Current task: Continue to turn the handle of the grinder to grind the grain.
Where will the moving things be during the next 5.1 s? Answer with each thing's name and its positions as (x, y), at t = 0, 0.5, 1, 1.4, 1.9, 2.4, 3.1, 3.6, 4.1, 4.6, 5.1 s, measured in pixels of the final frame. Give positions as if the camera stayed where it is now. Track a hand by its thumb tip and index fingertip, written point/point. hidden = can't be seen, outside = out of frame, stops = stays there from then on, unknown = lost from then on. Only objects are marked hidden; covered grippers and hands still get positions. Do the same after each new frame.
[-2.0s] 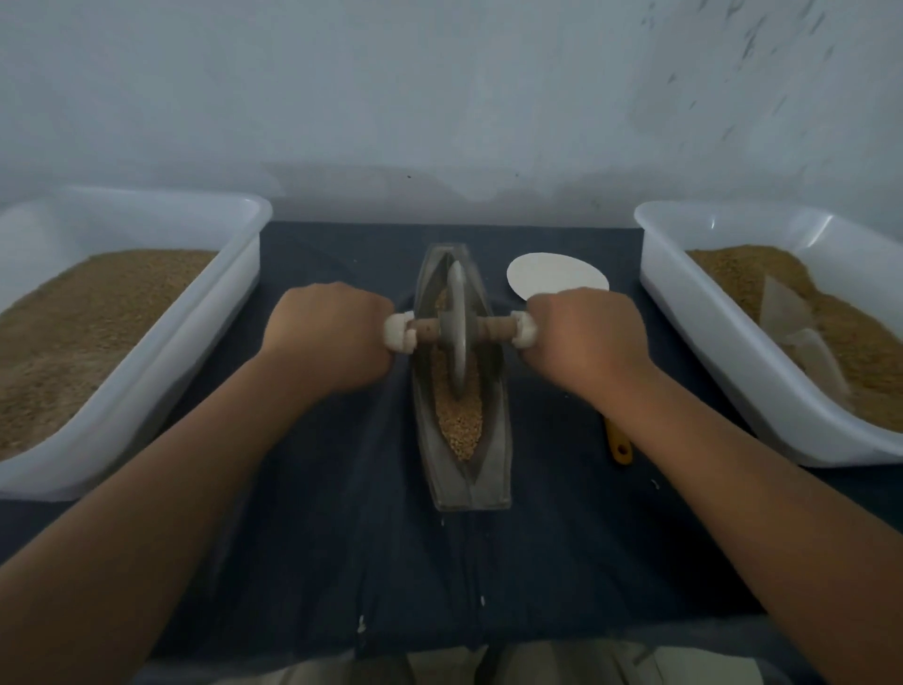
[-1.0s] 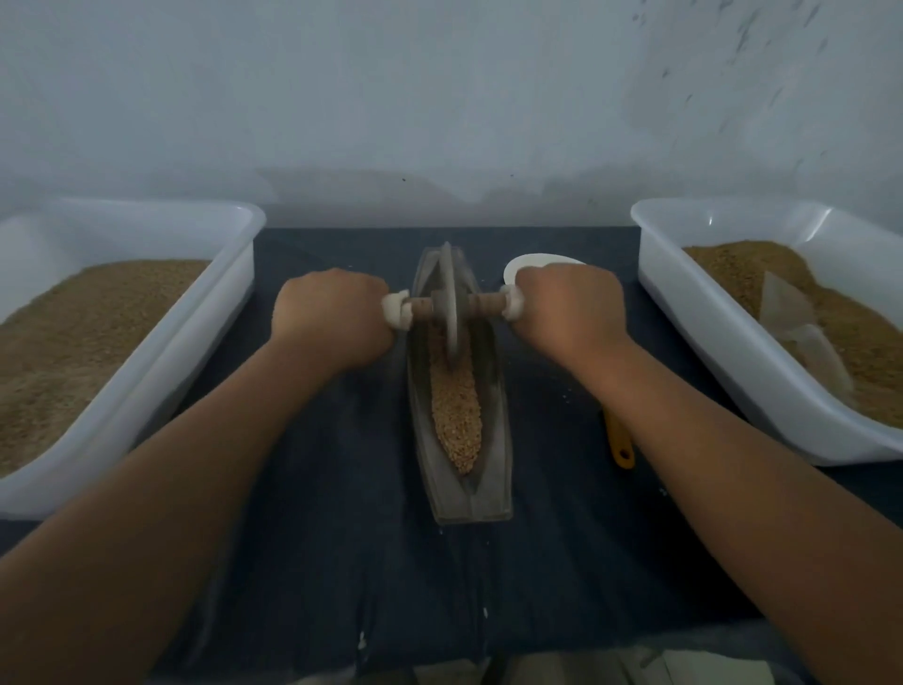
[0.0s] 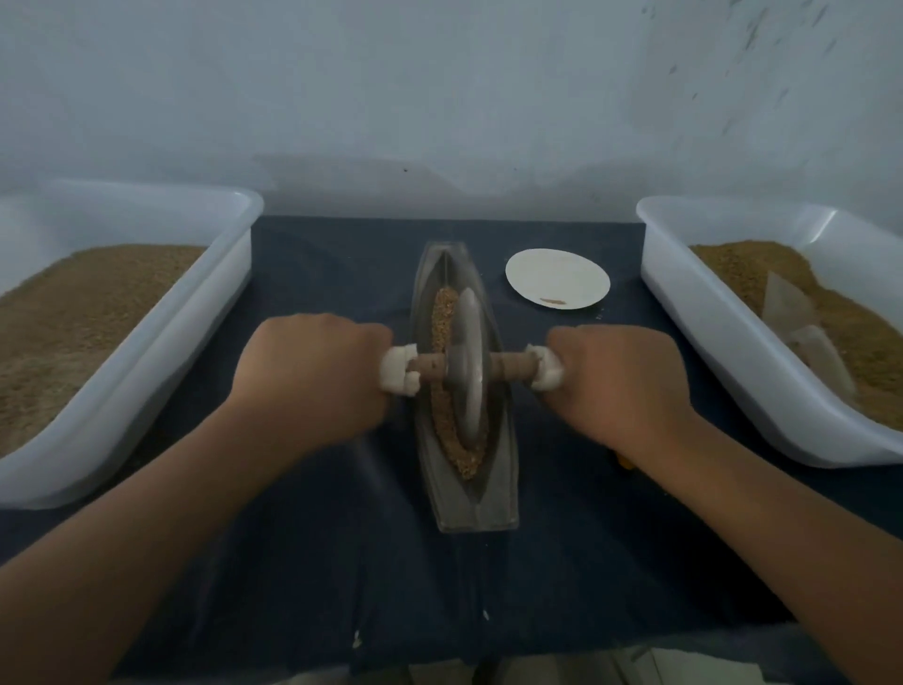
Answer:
metal grinding wheel with wooden handles: (468, 366) (458, 343) (449, 296) (463, 330) (467, 367) (462, 335) (464, 355) (453, 314) (450, 291) (456, 296) (451, 325)
left hand: (371, 385)/(350, 374) (379, 360)/(357, 355) (391, 306)/(366, 311) (381, 348)/(362, 343) (373, 384)/(353, 375) (382, 346)/(359, 346) (380, 363)/(358, 361) (379, 329)/(360, 332) (383, 305)/(365, 309) (382, 309)/(366, 309) (382, 334)/(357, 337)
right hand: (534, 353)/(575, 375) (526, 330)/(562, 352) (517, 283)/(543, 301) (519, 315)/(557, 338) (538, 359)/(575, 376) (523, 319)/(561, 345) (529, 347)/(572, 369) (522, 306)/(548, 324) (509, 279)/(538, 297) (517, 289)/(544, 308) (515, 313)/(550, 331)

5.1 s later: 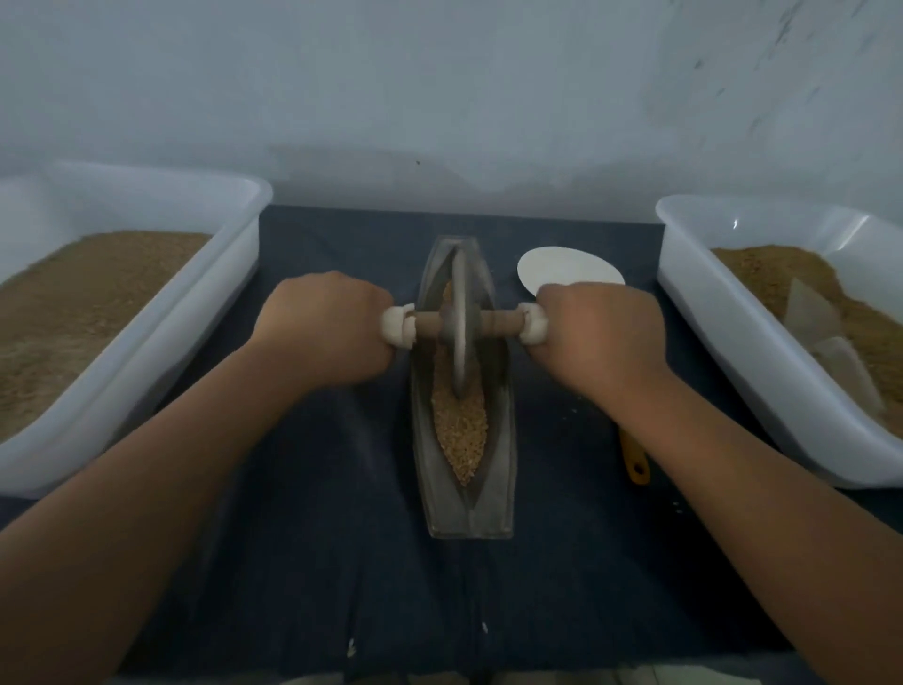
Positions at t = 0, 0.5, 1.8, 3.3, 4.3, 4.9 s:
metal grinding wheel with wooden handles: (460, 323) (467, 351) (463, 344) (455, 297) (465, 348) (465, 349)
left hand: (389, 330)/(363, 333) (382, 356)/(357, 357) (382, 357)/(358, 353) (384, 314)/(367, 321) (382, 354)/(360, 354) (382, 354)/(357, 354)
right hand: (526, 313)/(562, 333) (535, 339)/(577, 362) (527, 338)/(567, 357) (522, 284)/(549, 304) (535, 342)/(577, 366) (536, 344)/(580, 368)

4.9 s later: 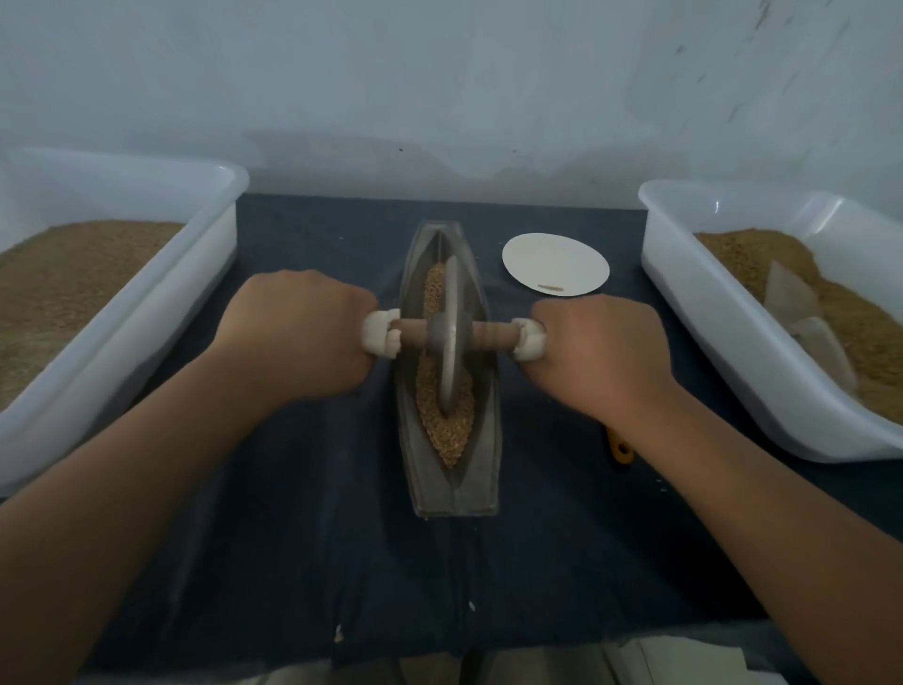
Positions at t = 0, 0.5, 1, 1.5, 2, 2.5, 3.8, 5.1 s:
metal grinding wheel with wooden handles: (450, 335) (438, 323) (450, 296) (441, 296) (446, 316) (448, 336) (449, 328) (444, 323)
left hand: (365, 342)/(340, 342) (365, 336)/(339, 337) (370, 306)/(354, 304) (369, 307)/(348, 311) (368, 326)/(342, 322) (364, 349)/(337, 341) (363, 337)/(342, 334) (365, 335)/(341, 335)
right hand: (521, 328)/(564, 352) (508, 311)/(544, 329) (508, 289)/(541, 308) (510, 285)/(540, 301) (510, 305)/(545, 326) (524, 334)/(558, 349) (515, 318)/(555, 342) (510, 308)/(547, 327)

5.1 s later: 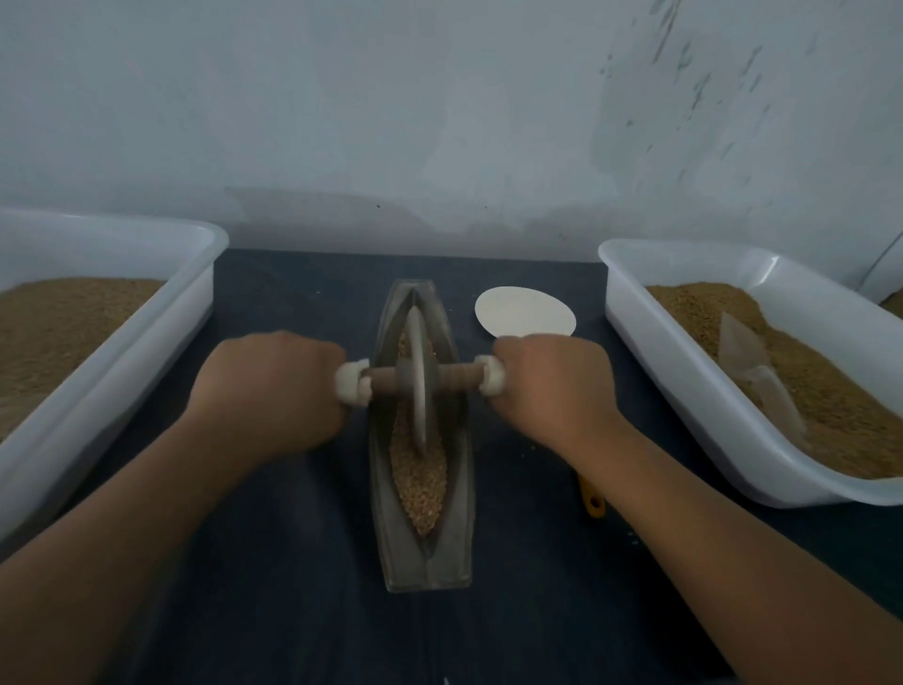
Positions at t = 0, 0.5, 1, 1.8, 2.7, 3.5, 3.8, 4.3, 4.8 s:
metal grinding wheel with wooden handles: (418, 379) (423, 403) (420, 390) (427, 397) (425, 333) (427, 378) (428, 359) (428, 405) (430, 377)
left hand: (339, 392)/(315, 392) (330, 424)/(304, 417) (336, 408)/(310, 403) (334, 410)/(312, 406) (355, 347)/(338, 345) (329, 402)/(321, 399) (343, 375)/(330, 369) (321, 432)/(311, 427) (332, 398)/(324, 393)
right hand: (481, 362)/(517, 380) (492, 395)/(535, 411) (493, 386)/(526, 400) (500, 405)/(531, 414) (488, 336)/(512, 346) (495, 389)/(519, 391) (492, 370)/(519, 379) (508, 425)/(497, 417) (498, 402)/(520, 402)

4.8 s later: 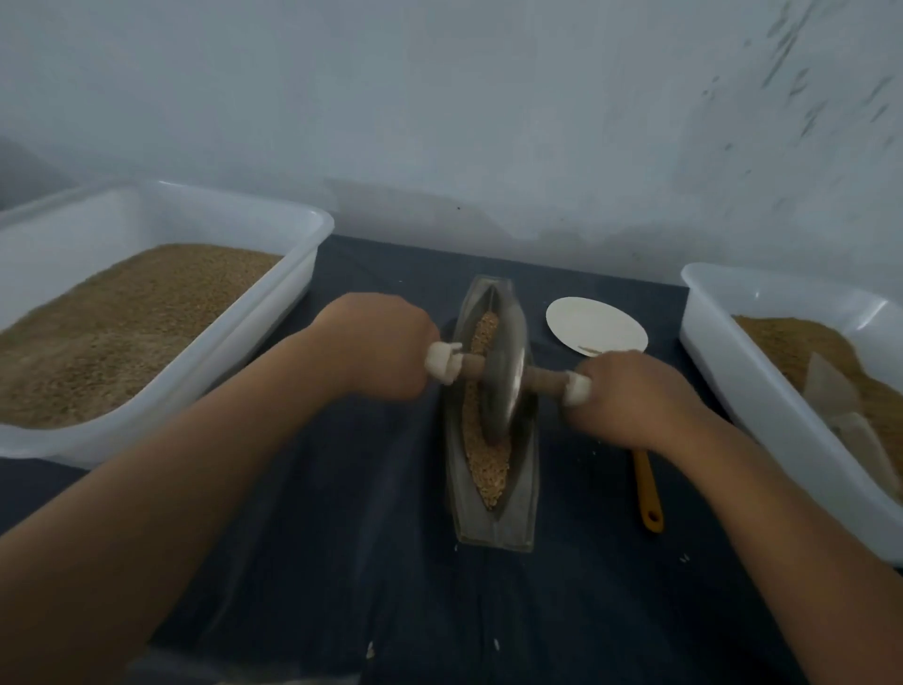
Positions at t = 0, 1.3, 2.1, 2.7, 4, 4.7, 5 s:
metal grinding wheel with wooden handles: (504, 371) (503, 385) (490, 382) (498, 381) (497, 343) (498, 329) (504, 399)
left hand: (413, 376)/(406, 371) (413, 388)/(407, 382) (413, 393)/(398, 387) (421, 376)/(403, 373) (425, 349)/(410, 347) (428, 335)/(410, 334) (402, 399)/(396, 393)
right hand: (565, 405)/(586, 410) (573, 409)/(589, 416) (572, 394)/(602, 405) (572, 407)/(599, 419) (569, 351)/(593, 367) (571, 342)/(586, 351) (573, 427)/(572, 421)

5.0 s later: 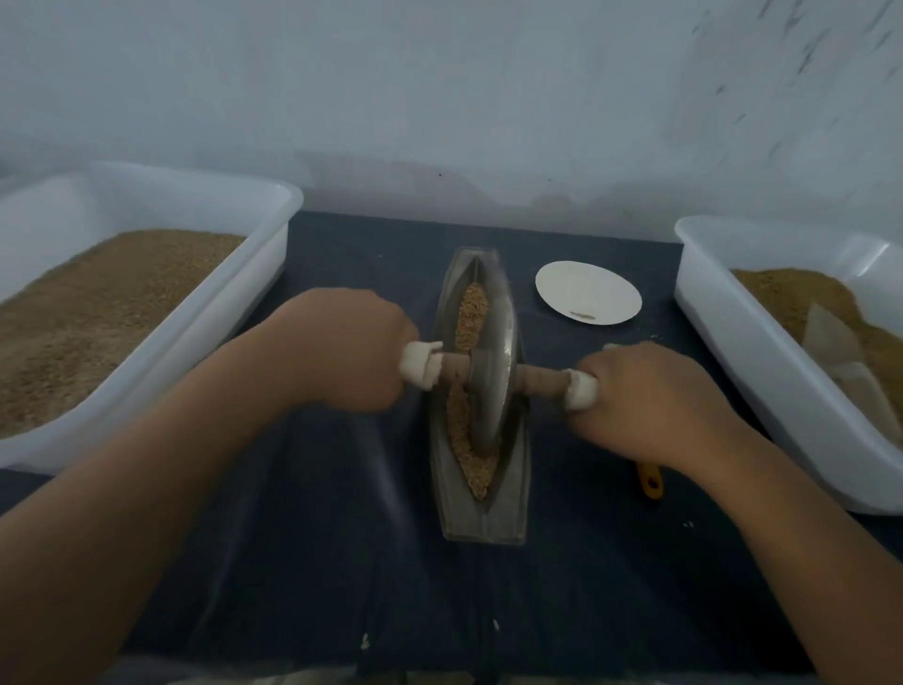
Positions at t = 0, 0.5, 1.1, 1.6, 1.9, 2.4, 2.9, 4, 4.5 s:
metal grinding wheel with wooden handles: (492, 373) (478, 348) (485, 348) (489, 312) (474, 351) (480, 373) (477, 363) (480, 323) (483, 297)
left hand: (386, 380)/(379, 374) (388, 370)/(376, 366) (394, 355)/(381, 352) (411, 317)/(396, 311) (394, 373)/(376, 368) (389, 379)/(370, 379) (391, 373)/(373, 370) (400, 333)/(387, 332) (409, 306)/(393, 305)
right hand: (566, 396)/(565, 390) (564, 356)/(592, 369) (561, 361)/(592, 376) (550, 323)/(579, 346) (556, 353)/(591, 368) (564, 388)/(600, 401) (563, 379)/(597, 388) (560, 326)/(583, 340) (556, 305)/(572, 314)

